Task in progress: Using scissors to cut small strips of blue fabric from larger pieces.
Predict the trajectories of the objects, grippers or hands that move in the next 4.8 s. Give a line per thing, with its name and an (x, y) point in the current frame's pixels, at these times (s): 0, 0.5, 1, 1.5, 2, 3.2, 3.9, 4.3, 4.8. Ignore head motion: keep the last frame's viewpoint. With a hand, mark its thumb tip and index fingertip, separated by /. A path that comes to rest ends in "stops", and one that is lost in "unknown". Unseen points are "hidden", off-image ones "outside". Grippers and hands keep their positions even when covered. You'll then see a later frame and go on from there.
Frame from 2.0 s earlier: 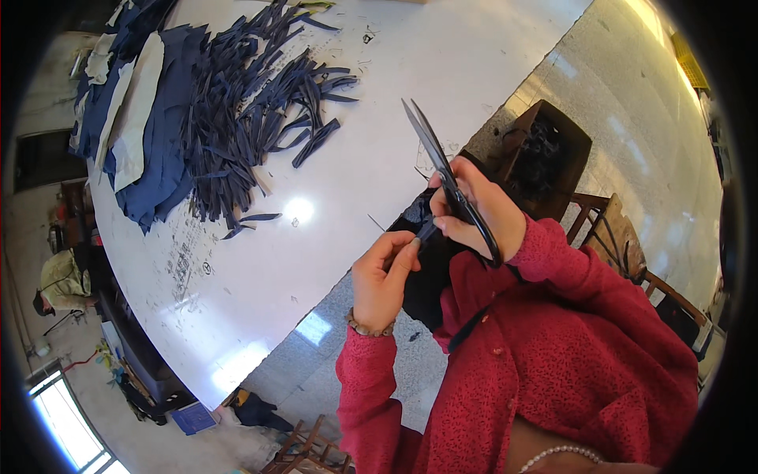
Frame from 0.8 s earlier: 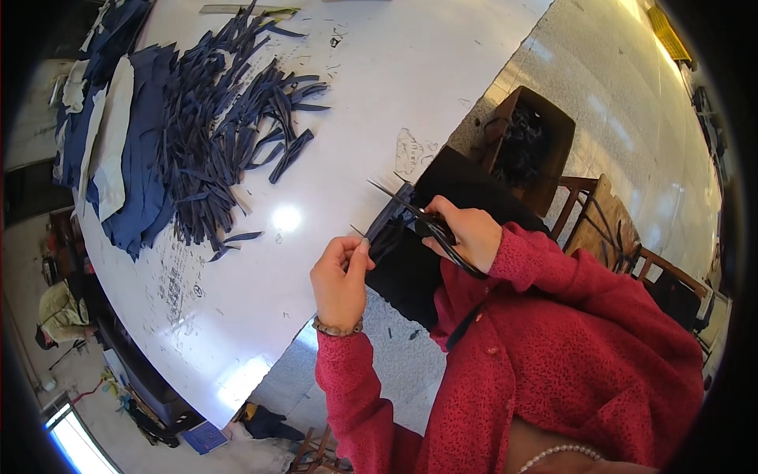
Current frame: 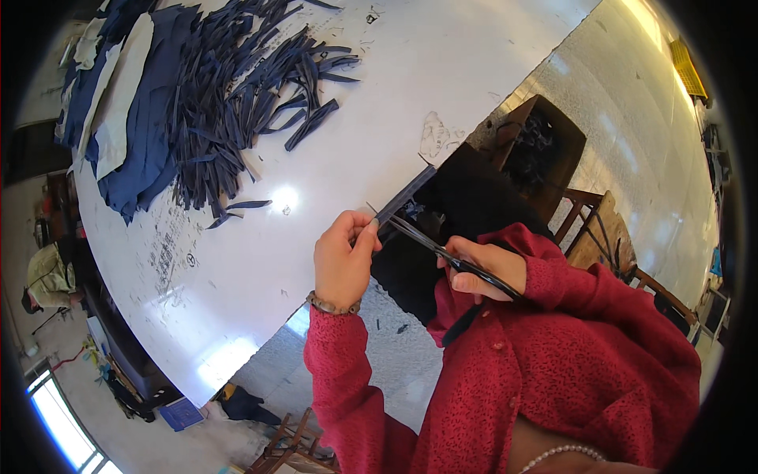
large black-handled scissors: (450, 257) (438, 258) (425, 257) (423, 252) (478, 182) (466, 147) (454, 153) (452, 147) (469, 154)
bunch of long blue fabric strips: (400, 199) (402, 200) (402, 199) (377, 231) (420, 199) (421, 207) (403, 205) (401, 203) (398, 199)
left hand: (371, 226)/(373, 228) (371, 226)/(373, 226) (371, 226)/(373, 226) (371, 223)/(373, 223) (409, 197)/(414, 198) (396, 233)/(399, 229) (365, 233)/(373, 232) (366, 234)/(369, 229) (365, 229)/(366, 227)
right hand: (448, 284)/(446, 269) (430, 282)/(433, 260) (412, 278)/(420, 258) (409, 272)/(424, 261) (484, 220)/(470, 198) (452, 187)/(450, 147) (447, 174)/(452, 139) (445, 172)/(451, 136) (460, 178)/(471, 144)

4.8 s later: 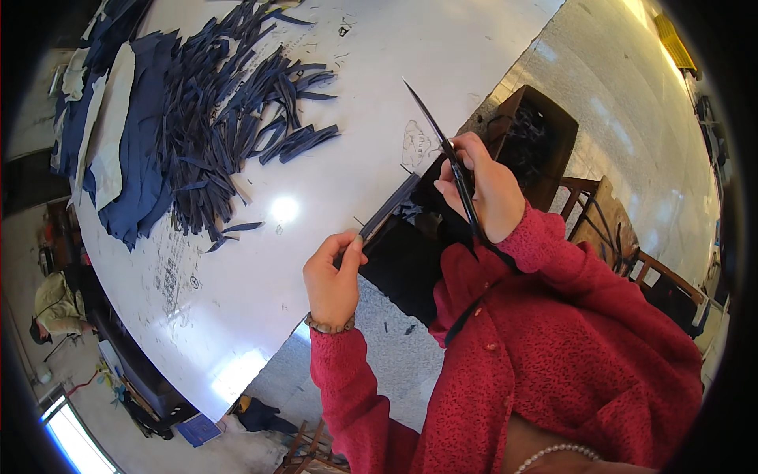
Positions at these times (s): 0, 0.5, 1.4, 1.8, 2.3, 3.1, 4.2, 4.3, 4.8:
large black-handled scissors: (452, 160) (433, 214) (432, 219) (436, 271) (428, 271) (414, 259) (452, 162) stops
bunch of long blue fabric strips: (387, 210) (384, 211) (382, 211) (388, 208) (390, 208) (365, 240) (432, 210) (430, 211) (436, 224)
left hand: (356, 242)/(358, 239) (355, 247)/(357, 244) (355, 242)/(359, 243) (358, 238)/(363, 238) (359, 238)/(364, 237) (357, 235)/(361, 237) (422, 221)/(425, 219) (423, 224)/(425, 223) (427, 236)/(428, 228)
right hand: (446, 185)/(453, 149) (435, 238)/(438, 213) (428, 252)/(437, 218) (437, 306)/(435, 276) (420, 299)/(424, 270) (402, 283)/(416, 267) (442, 217)/(432, 166) (441, 216)/(432, 167) (447, 219)/(435, 172)

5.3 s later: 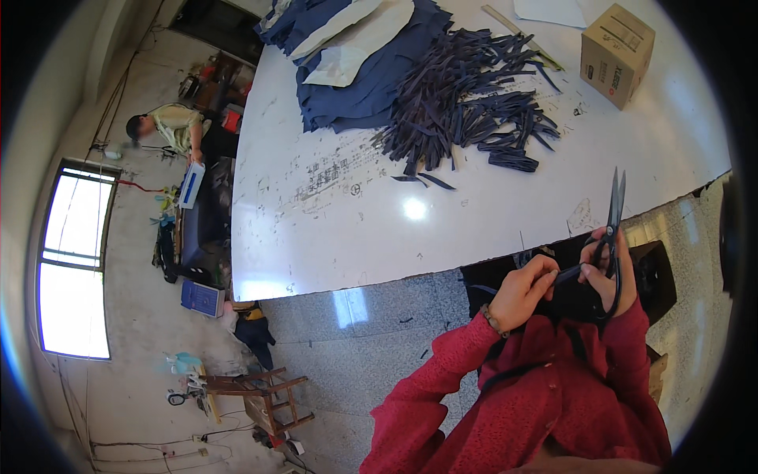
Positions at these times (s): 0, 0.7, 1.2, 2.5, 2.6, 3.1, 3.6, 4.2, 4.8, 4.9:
large black-handled scissors: (611, 237) (600, 247) (609, 245) (608, 242) (608, 243) (607, 244) (588, 245) (571, 224) (567, 219) (565, 221)
bunch of long blue fabric strips: (567, 275) (571, 276) (574, 276) (565, 277) (565, 277) (562, 277) (544, 267) (541, 245) stops
left hand: (550, 278)/(554, 272) (563, 282)/(566, 277) (563, 285)/(561, 278) (546, 287)/(547, 286) (545, 286)/(546, 285) (543, 287)/(542, 285) (519, 272)/(521, 271) (513, 250)/(514, 246) (510, 253)/(509, 254) (511, 251)/(509, 253)
right hand: (588, 269)/(597, 235) (581, 277)/(588, 245) (588, 272)/(599, 240) (585, 268)/(597, 240) (585, 269)/(597, 240) (582, 269)/(596, 239) (568, 261)/(582, 237) (566, 238)/(578, 219) stops

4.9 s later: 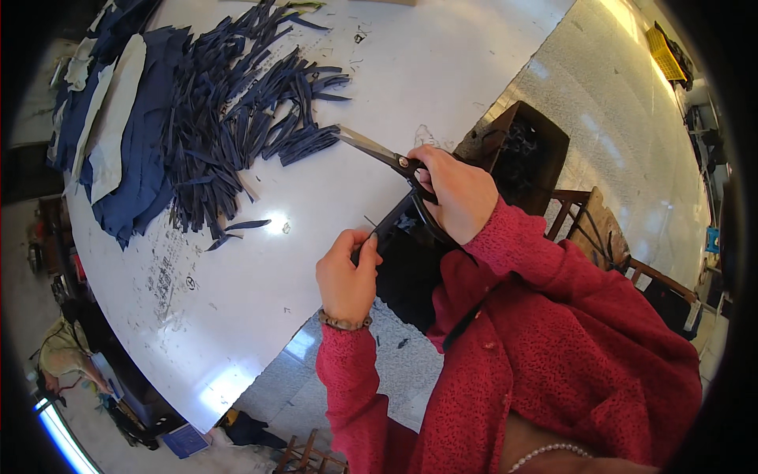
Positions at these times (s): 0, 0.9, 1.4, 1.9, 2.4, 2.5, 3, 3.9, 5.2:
large black-handled scissors: (410, 168) (435, 227) (435, 225) (446, 269) (442, 269) (441, 268) (429, 264) (419, 261) (467, 162)
bunch of long blue fabric strips: (393, 216) (396, 210) (394, 212) (397, 211) (397, 211) (397, 211) (398, 211) (374, 246) (445, 205)
right hand: (425, 189)/(418, 161) (427, 250)/(435, 233) (430, 243)/(434, 235) (451, 299)/(446, 275) (443, 297)/(442, 273) (441, 299)/(441, 272) (423, 291)/(426, 267) (409, 281)/(423, 268) (457, 215)/(445, 171)

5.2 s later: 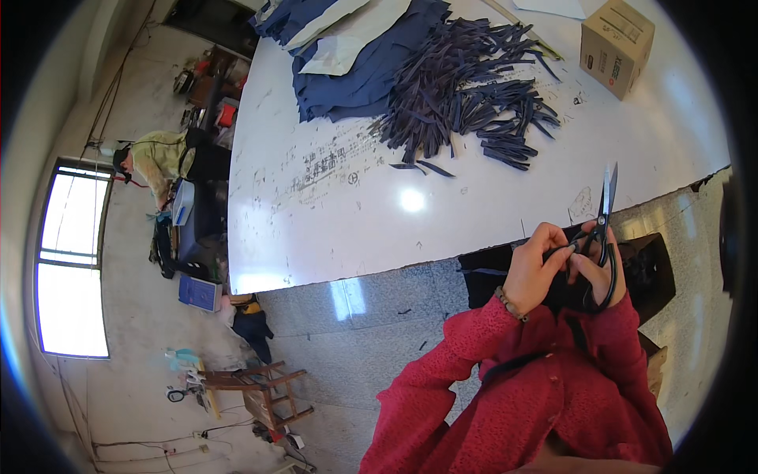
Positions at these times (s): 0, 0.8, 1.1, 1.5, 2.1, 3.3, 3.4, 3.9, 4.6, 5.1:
large black-handled scissors: (602, 228) (605, 228) (604, 228) (602, 229) (592, 232) (589, 243) (590, 243) (593, 239) (593, 238) (605, 216)
bunch of long blue fabric strips: (573, 246) (575, 254) (572, 256) (570, 258) (563, 255) (564, 257) (564, 257) (565, 260) (569, 261) (577, 247)
left hand: (567, 250)/(561, 243) (571, 257)/(566, 251) (569, 256)/(564, 252) (566, 256)/(562, 253) (555, 255)/(552, 253) (558, 257)/(557, 251) (556, 257)/(555, 249) (557, 261)/(558, 252) (557, 259)/(562, 254) (541, 281)/(553, 258)
right hand: (577, 258)/(586, 226) (581, 258)/(591, 225) (579, 261)/(590, 227) (578, 260)/(588, 227) (572, 261)/(579, 230) (572, 263)/(584, 229) (571, 262)/(584, 229) (574, 259)/(585, 228) (584, 257)/(592, 224) (605, 246)/(604, 206)

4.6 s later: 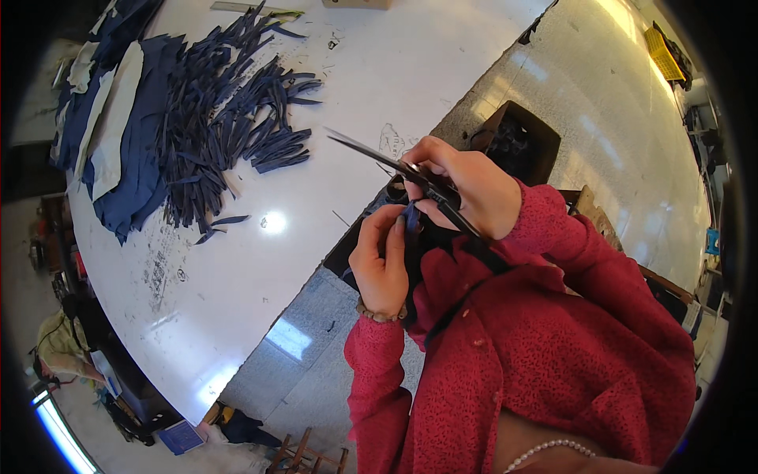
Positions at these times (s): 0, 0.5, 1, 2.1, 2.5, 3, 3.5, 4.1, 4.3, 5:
large black-handled scissors: (420, 180) (412, 156) (396, 192) (433, 150) (432, 137) (429, 137) (430, 142) (424, 140) stops
bunch of long blue fabric strips: (411, 219) (399, 214) (406, 219) (406, 217) (402, 222) (403, 218) (402, 222) (392, 222) stops
left hand: (399, 223)/(401, 214) (390, 267)/(381, 244) (407, 232)/(408, 221) (394, 246)/(393, 235) (389, 253)/(380, 237) (386, 248)/(380, 243) (378, 258)/(377, 251) (372, 260)/(368, 251) (372, 261)/(367, 252) (368, 258)/(376, 259)
right hand: (423, 207)/(410, 167) (436, 188)/(401, 147) (411, 214)/(387, 176) (426, 186)/(413, 142) (432, 188)/(417, 146) (430, 190)/(414, 147) (428, 193)/(417, 150) (422, 191)/(407, 149) stops

